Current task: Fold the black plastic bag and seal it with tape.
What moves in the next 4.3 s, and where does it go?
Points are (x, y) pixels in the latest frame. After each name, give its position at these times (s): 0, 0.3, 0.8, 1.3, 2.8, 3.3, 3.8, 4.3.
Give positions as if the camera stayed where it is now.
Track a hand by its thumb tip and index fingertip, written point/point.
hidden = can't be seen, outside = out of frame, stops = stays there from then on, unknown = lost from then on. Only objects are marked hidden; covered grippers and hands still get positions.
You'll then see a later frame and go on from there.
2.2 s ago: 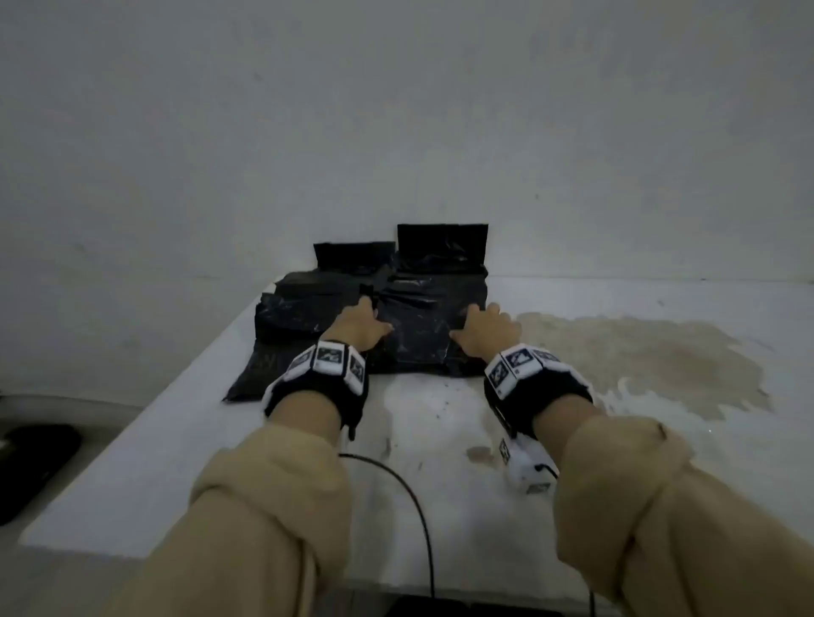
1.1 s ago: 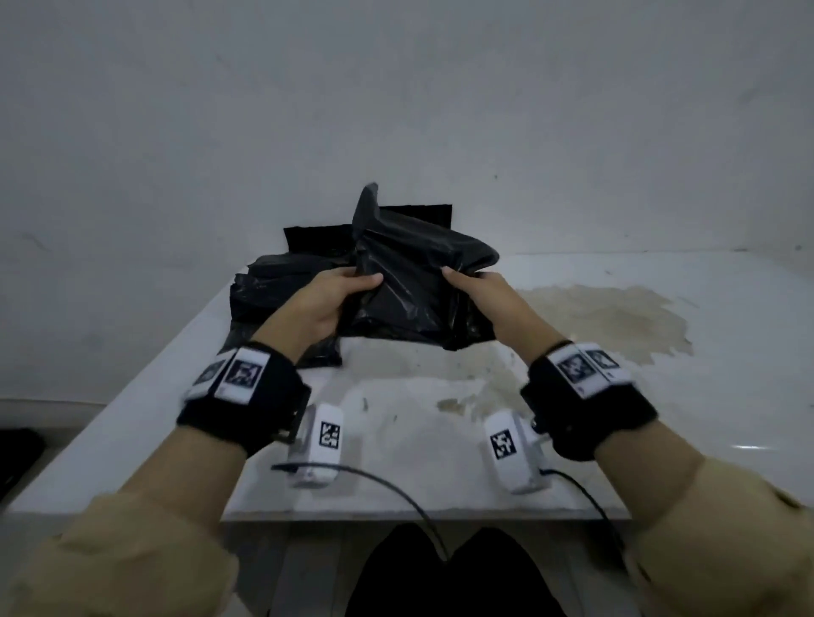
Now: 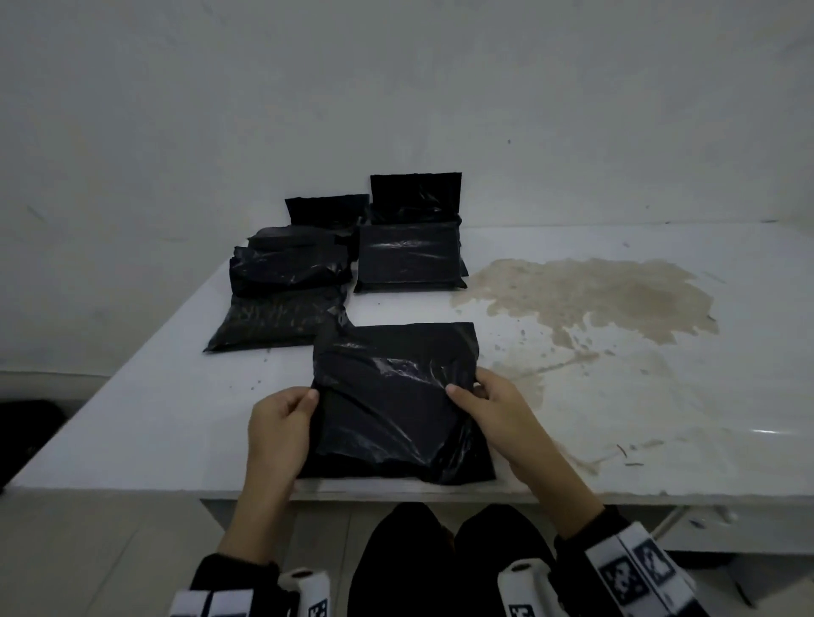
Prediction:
black plastic bag: (397, 405) (374, 405) (367, 408) (374, 392) (376, 387) (379, 392) (382, 392) (382, 385)
left hand: (309, 389)/(330, 402) (284, 401)/(293, 426) (296, 359)/(292, 374) (300, 338)/(293, 327) (280, 273)/(286, 285) (312, 303)/(301, 300) (311, 287)/(308, 293) (304, 272)/(311, 264)
right hand: (447, 383)/(439, 373) (423, 387)/(433, 376) (415, 342)/(426, 352) (445, 344)/(440, 325) (449, 272)/(451, 272) (422, 297)/(428, 292) (448, 287)/(442, 290) (445, 265)/(446, 266)

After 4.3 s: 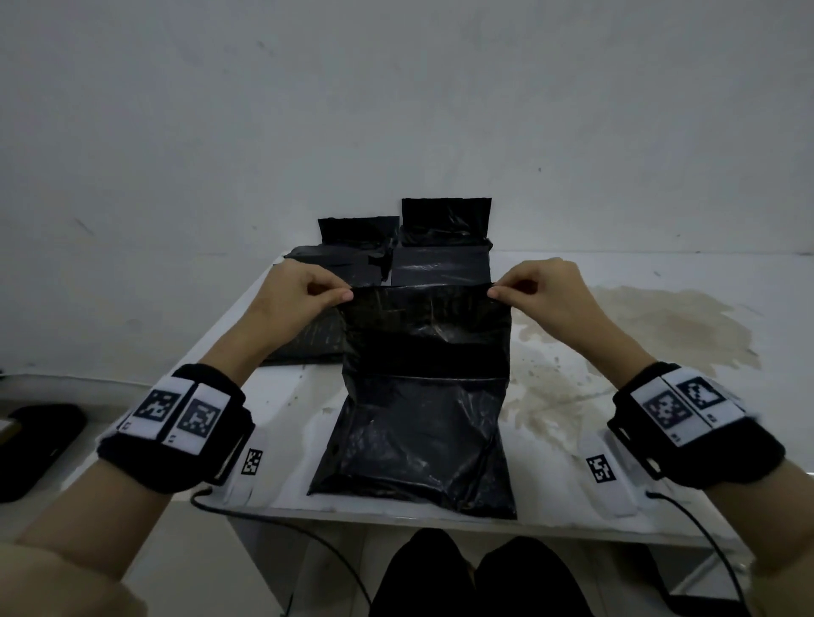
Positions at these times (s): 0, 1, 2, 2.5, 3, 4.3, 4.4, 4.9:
black plastic bag: (422, 407) (418, 404) (418, 396) (417, 410) (415, 432) (419, 438) (415, 438) (423, 433)
left hand: (349, 293)/(356, 285) (396, 319)/(383, 296) (375, 310)/(379, 299) (356, 332)/(363, 320) (339, 418)/(337, 413) (363, 465)/(370, 437) (363, 464)/(370, 439) (396, 411)/(385, 371)
right hand: (488, 291)/(488, 292) (471, 305)/(474, 307) (468, 304)/(470, 300) (488, 334)/(495, 328) (503, 442)/(514, 434) (513, 437)/(505, 441) (473, 443)/(460, 435) (410, 486)/(399, 460)

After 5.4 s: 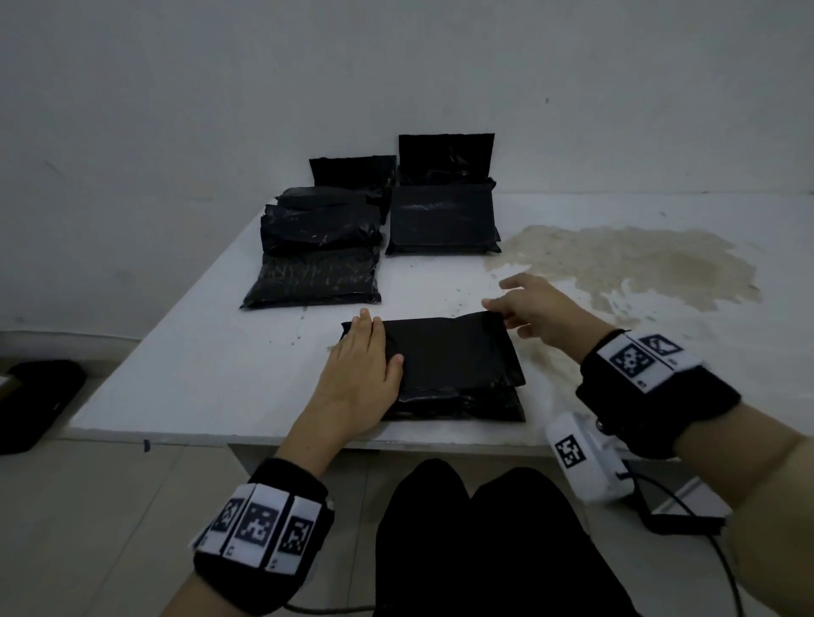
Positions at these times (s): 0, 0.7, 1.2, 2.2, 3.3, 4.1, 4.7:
black plastic bag: (432, 366) (424, 369) (425, 372) (423, 368) (427, 362) (427, 339) (423, 337)
left hand: (396, 350)/(377, 310) (356, 319)/(348, 298) (336, 313)/(326, 329) (402, 401)/(403, 374) (411, 392)/(424, 375) (413, 368)/(423, 354) (415, 371)/(422, 354)
right hand: (483, 299)/(497, 288) (399, 399)/(391, 392) (405, 403)/(394, 385) (481, 390)/(481, 373) (560, 427)/(543, 411) (604, 330)/(547, 310) (594, 357)/(576, 355)

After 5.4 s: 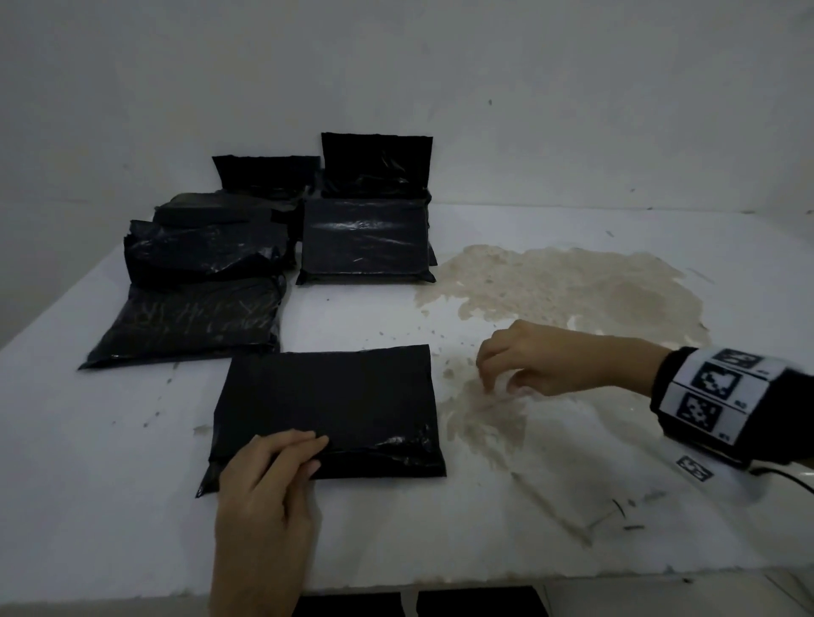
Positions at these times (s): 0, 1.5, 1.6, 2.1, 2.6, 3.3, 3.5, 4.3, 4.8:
black plastic bag: (328, 415) (326, 442) (319, 452) (308, 455) (327, 451) (318, 445) (324, 444) (331, 438) (331, 438)
strip of clear tape: (509, 413) (478, 397) (425, 416) (386, 409) (371, 394) (317, 474) (331, 491) (321, 462) (324, 463)
left hand: (312, 460)/(323, 437) (359, 560)/(347, 455) (362, 587)/(347, 465) outside/(368, 485) (296, 458)/(298, 487) (196, 422)/(207, 446) (225, 460)/(213, 493) (193, 445)/(192, 442) (208, 438)/(212, 464)
right hand: (509, 390)/(489, 396) (479, 291)/(491, 225) (418, 337)/(441, 253) (349, 317)/(417, 226) (443, 251)/(458, 253) (437, 466)/(455, 487) (459, 469)/(477, 489) (432, 441)/(454, 446) (438, 433)/(456, 439)

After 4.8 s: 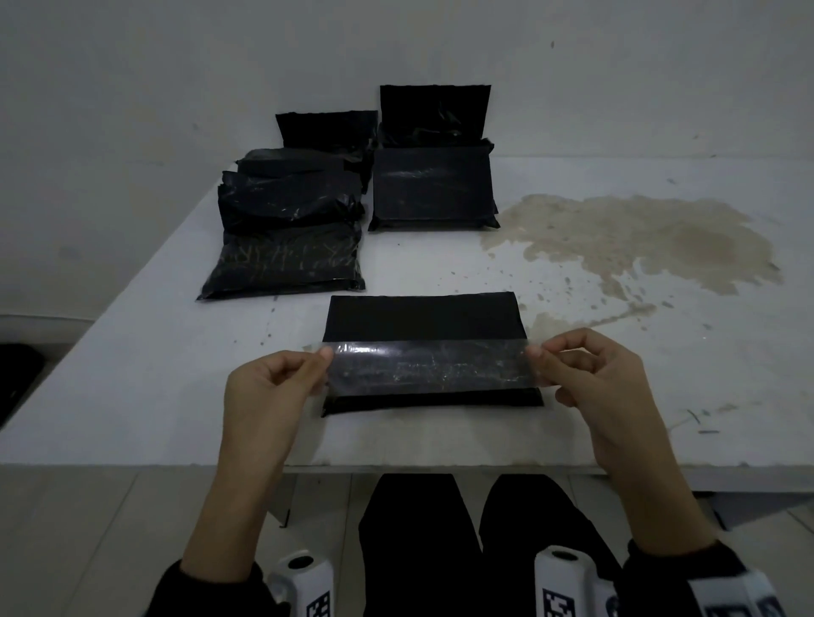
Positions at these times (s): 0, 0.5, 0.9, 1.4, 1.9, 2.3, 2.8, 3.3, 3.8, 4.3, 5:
left hand: (328, 345)/(335, 365) (328, 350)/(333, 367) (329, 356)/(333, 371) (333, 357)/(333, 372) (332, 363)/(326, 372) (289, 356)/(299, 340) (414, 375)/(417, 380) (429, 384)/(425, 379) (378, 395)/(406, 372) (316, 369)/(336, 343) (316, 368)/(325, 357)
right hand: (526, 345)/(543, 351) (516, 356)/(533, 363) (510, 363)/(527, 371) (500, 370)/(524, 372) (514, 372)/(532, 366) (567, 352)/(557, 348) (437, 372)/(437, 376) (431, 384)/(434, 376) (482, 390)/(450, 370) (539, 356)/(528, 340) (550, 405)/(540, 403)

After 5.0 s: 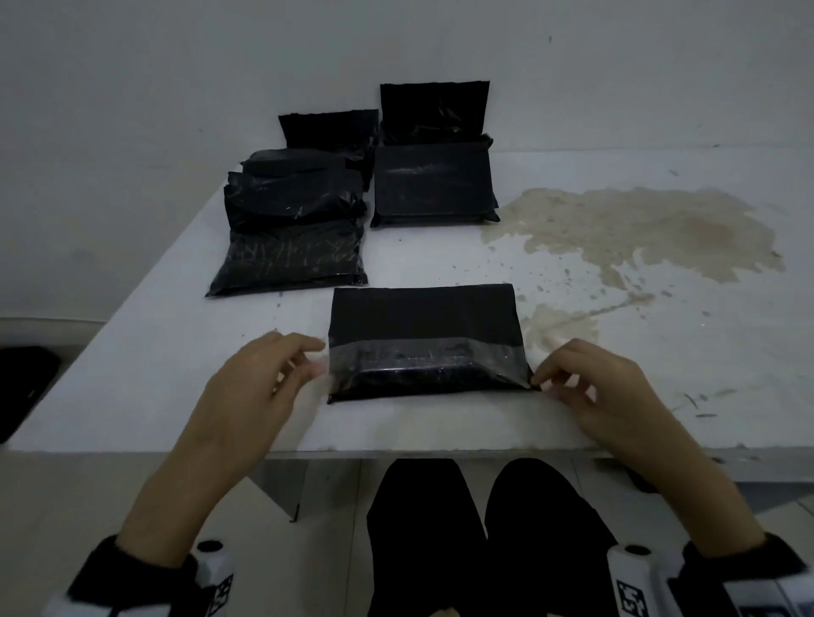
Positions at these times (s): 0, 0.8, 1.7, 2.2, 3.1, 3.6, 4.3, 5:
black plastic bag: (427, 341) (428, 340) (427, 338) (425, 341) (435, 339) (423, 342) (450, 299) (556, 210)
strip of clear tape: (429, 361) (438, 360) (429, 364) (423, 360) (439, 358) (426, 364) (443, 324) (549, 229)
left hand: (322, 358)/(331, 348) (429, 369)/(415, 311) (425, 378)/(435, 357) (342, 412)/(367, 355) (429, 355)/(417, 321) (376, 351)/(310, 336) (394, 307)/(392, 310) (466, 225)/(477, 229)
right hand: (550, 392)/(540, 390) (536, 355)/(504, 335) (436, 360)/(420, 338) (456, 374)/(451, 324) (438, 354)/(452, 307) (474, 334)/(523, 302) (483, 340)/(476, 309) (629, 227)/(618, 226)

